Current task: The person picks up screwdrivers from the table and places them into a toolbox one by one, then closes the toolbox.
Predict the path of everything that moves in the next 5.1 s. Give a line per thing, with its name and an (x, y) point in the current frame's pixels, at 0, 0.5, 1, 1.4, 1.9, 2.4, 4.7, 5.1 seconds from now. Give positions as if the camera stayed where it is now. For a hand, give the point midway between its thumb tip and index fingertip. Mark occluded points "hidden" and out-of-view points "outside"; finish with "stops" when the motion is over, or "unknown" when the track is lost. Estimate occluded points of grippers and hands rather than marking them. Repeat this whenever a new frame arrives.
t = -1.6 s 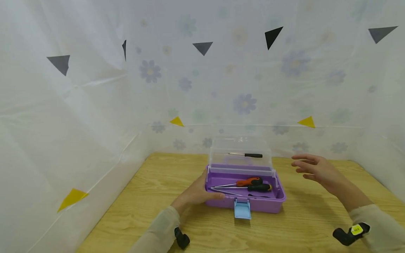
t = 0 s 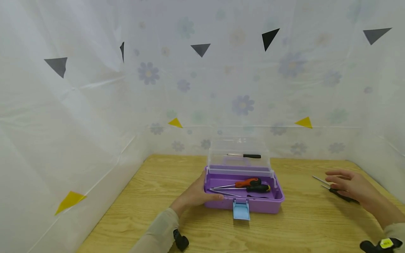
short black-handled screwdriver: (337, 193) (337, 193) (335, 192) (335, 192) (335, 195) (336, 196) (326, 180) (318, 175)
right hand: (329, 176) (336, 181) (337, 189) (336, 190) (336, 195) (339, 197) (333, 176) (325, 172)

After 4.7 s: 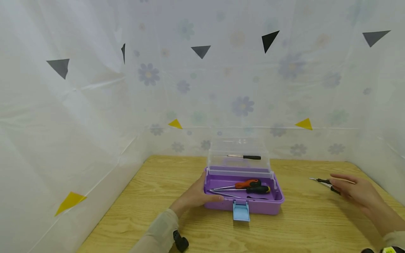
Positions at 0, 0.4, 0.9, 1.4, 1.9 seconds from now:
short black-handled screwdriver: (325, 181) (318, 176) (310, 172) (294, 167) (277, 164)
right hand: (333, 178) (325, 173) (316, 169) (300, 163) (282, 159)

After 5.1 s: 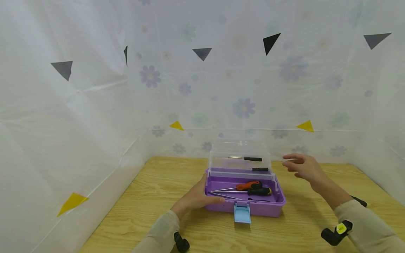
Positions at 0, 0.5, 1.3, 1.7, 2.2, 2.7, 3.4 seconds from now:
right hand: (285, 160) (295, 162) (309, 167) (314, 169) (325, 172) (331, 177) (342, 182)

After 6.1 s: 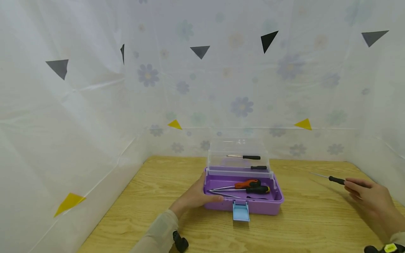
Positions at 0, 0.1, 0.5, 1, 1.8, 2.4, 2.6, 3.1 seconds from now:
long black-handled screwdriver: hidden (337, 179) (331, 175) (325, 170) (312, 167) (301, 165) (294, 164) (277, 162)

